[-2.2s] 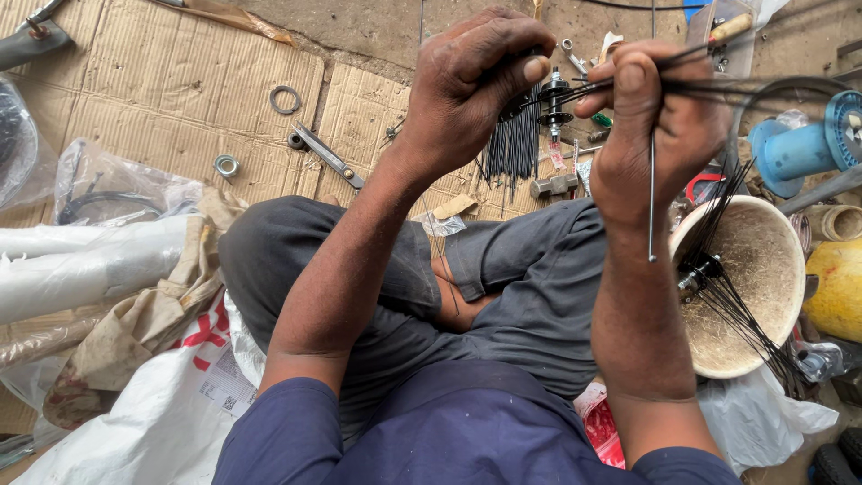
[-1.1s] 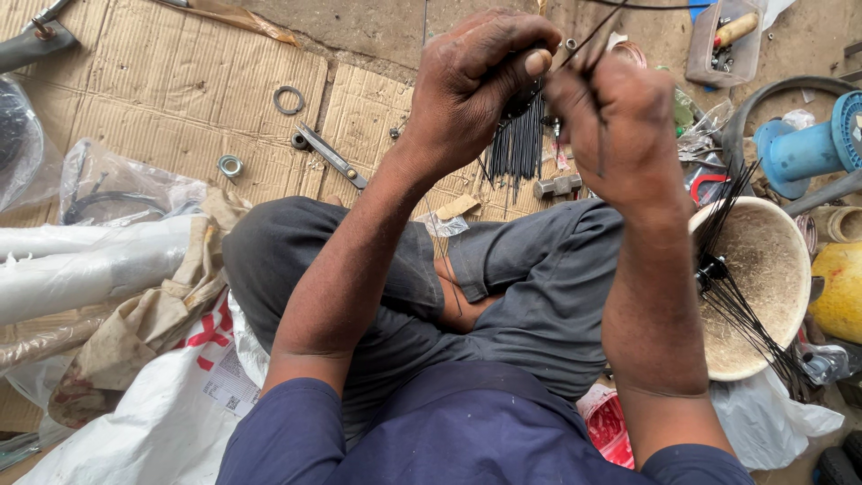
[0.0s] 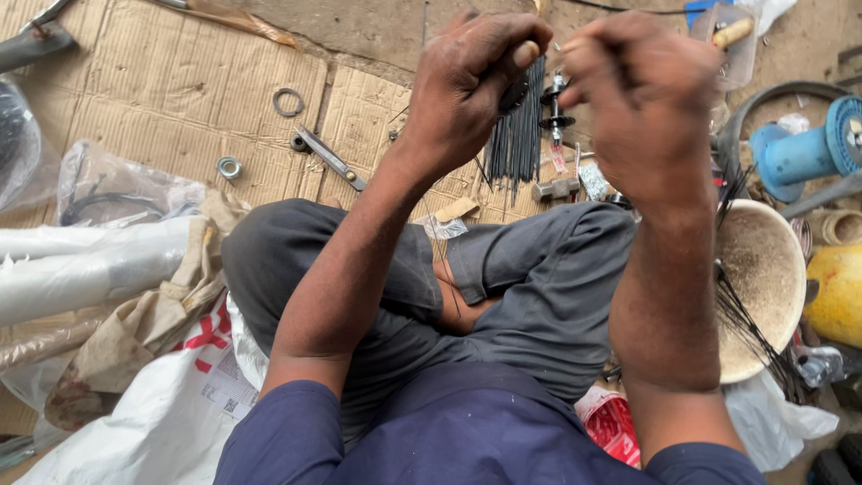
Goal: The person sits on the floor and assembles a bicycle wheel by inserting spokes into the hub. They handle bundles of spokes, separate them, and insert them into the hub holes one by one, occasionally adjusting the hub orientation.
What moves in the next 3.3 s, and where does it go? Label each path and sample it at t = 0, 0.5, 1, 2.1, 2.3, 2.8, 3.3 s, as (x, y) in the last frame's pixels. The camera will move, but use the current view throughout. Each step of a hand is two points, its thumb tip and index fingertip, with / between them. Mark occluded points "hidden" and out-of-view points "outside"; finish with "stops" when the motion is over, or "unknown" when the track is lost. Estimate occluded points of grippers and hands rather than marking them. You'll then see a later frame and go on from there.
black bicycle hub with threaded spokes: (513, 92) (511, 87) (505, 66) (513, 80) (512, 76) (514, 78) (509, 83)
bunch of black spokes: (665, 54) (636, 51) (665, 28) (576, 17) (566, 16) (634, 18) (630, 18)
left hand: (535, 45)/(544, 27) (535, 38)/(544, 20) (517, 14)/(525, 13) (528, 31)/(541, 15) stops
right hand: (578, 33)/(572, 44) (582, 34)/(570, 35) (653, 28)/(640, 21) (559, 30)/(560, 34) (550, 41)/(569, 65) (613, 22)/(590, 26) (612, 27)/(587, 29)

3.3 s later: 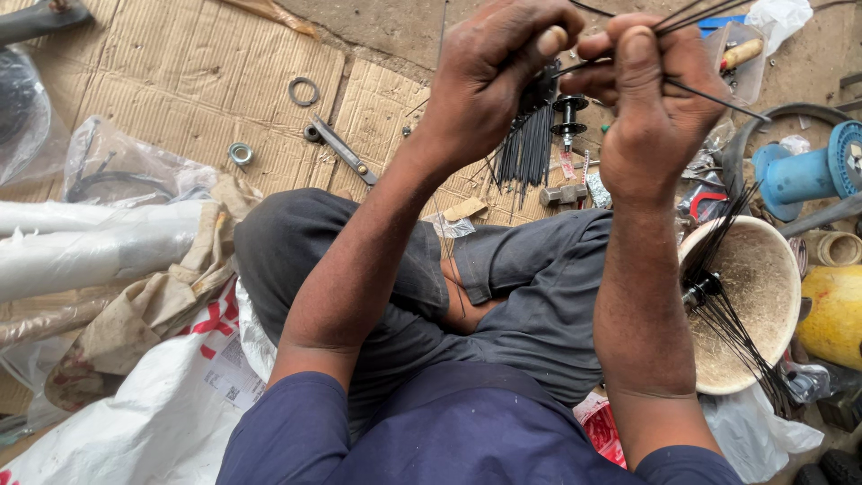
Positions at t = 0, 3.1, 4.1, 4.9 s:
black bicycle hub with threaded spokes: (537, 89) (413, 7) (515, 125) (522, 114)
left hand: (561, 37)/(576, 24) outside (576, 60)/(567, 64) (528, 107)/(561, 33)
right hand: (644, 40)/(618, 40) (525, 119)/(529, 114) (465, 193)/(527, 71) (496, 166)/(520, 112)

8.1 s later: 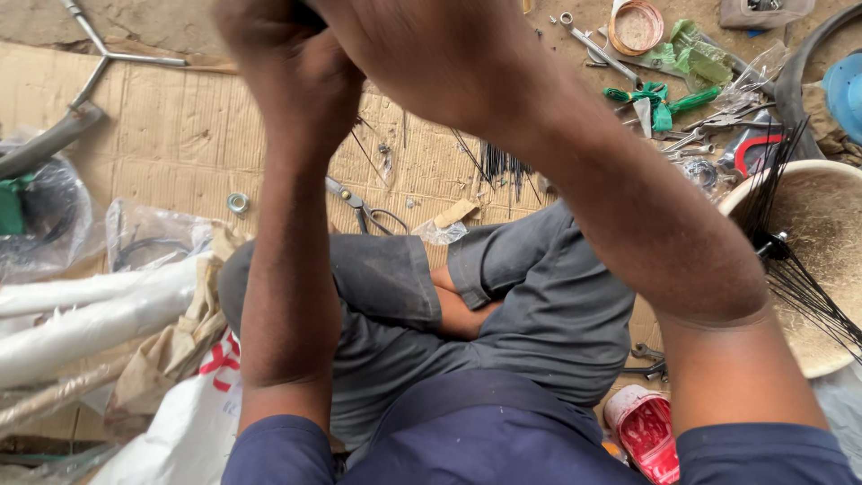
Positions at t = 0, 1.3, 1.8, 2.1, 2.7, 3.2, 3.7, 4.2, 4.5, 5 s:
black bicycle hub with threaded spokes: hidden (336, 164) (356, 194) (360, 201) (364, 225) (365, 239) (366, 254) (381, 150) stops
bunch of black spokes: hidden hidden (514, 155) (518, 163) (614, 188) (553, 225) (520, 239) (549, 167) (530, 156) (538, 113)
left hand: outside/(356, 31) (149, 188)/(162, 171) (256, 177)/(253, 153) (269, 166)/(270, 144) (280, 185)/(282, 165) (283, 196)/(289, 174) (273, 195)/(289, 178) (238, 34)/(250, 85) (247, 32)/(254, 79) (254, 32)/(260, 80)

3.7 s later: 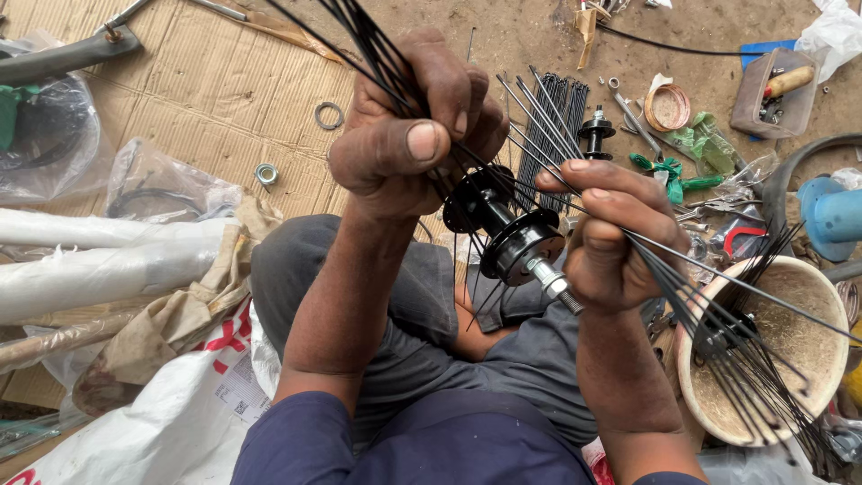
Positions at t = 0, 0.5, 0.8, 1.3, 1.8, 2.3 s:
black bicycle hub with threaded spokes: (502, 226) (465, 137) (458, 138) (462, 140) (465, 136) (466, 130)
bunch of black spokes: (644, 249) (727, 177) (710, 162) (727, 122) (701, 105) (669, 96)
left hand: (425, 138)/(437, 126) outside/(358, 34) outside/(357, 31) outside/(362, 35) outside/(364, 33) outside/(361, 29)
right hand: (597, 233)/(593, 191) (701, 179)/(663, 153) (671, 173)/(629, 143) (704, 145)/(649, 123) (677, 128)/(629, 112) (607, 113)/(576, 100)

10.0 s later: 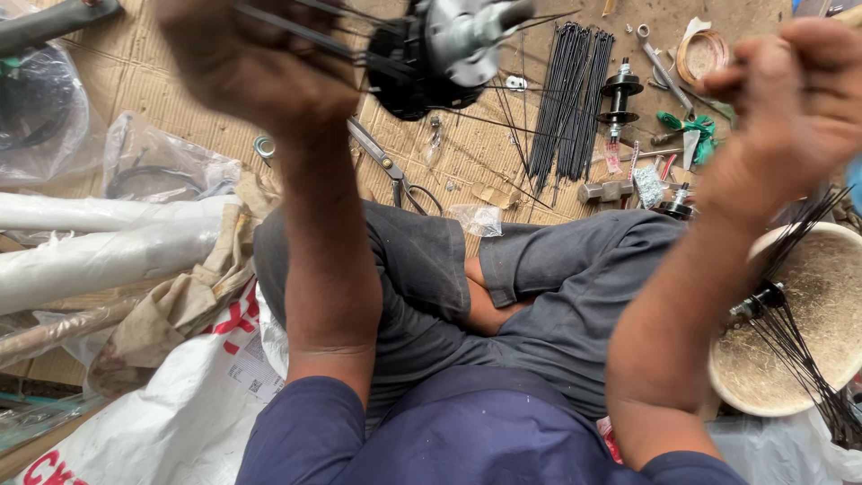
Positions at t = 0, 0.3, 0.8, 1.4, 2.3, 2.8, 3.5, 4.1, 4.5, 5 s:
black bicycle hub with threaded spokes: (431, 57) (364, 26) (373, 37) (451, 135) (475, 150) (473, 149) (474, 134) (476, 132) (485, 127) (538, 68)
few black spokes: hidden hidden hidden (722, 256) (709, 245) (710, 224) (709, 209) hidden hidden hidden
left hand: (190, 8)/(239, 8) outside outside (315, 39)/(333, 27) (391, 52)/(392, 40) (389, 46)/(387, 57) (390, 41)/(390, 44) (377, 33)/(390, 39) (395, 18)/(397, 40) outside/(465, 9)
right hand: (747, 53)/(733, 55) (511, 76)/(511, 59) (509, 60)/(512, 50) outside (765, 292)/(763, 253) (778, 265)/(778, 215) (775, 251)/(759, 197) (624, 198)/(674, 122) (678, 140)/(695, 117) (582, 114)/(597, 121)

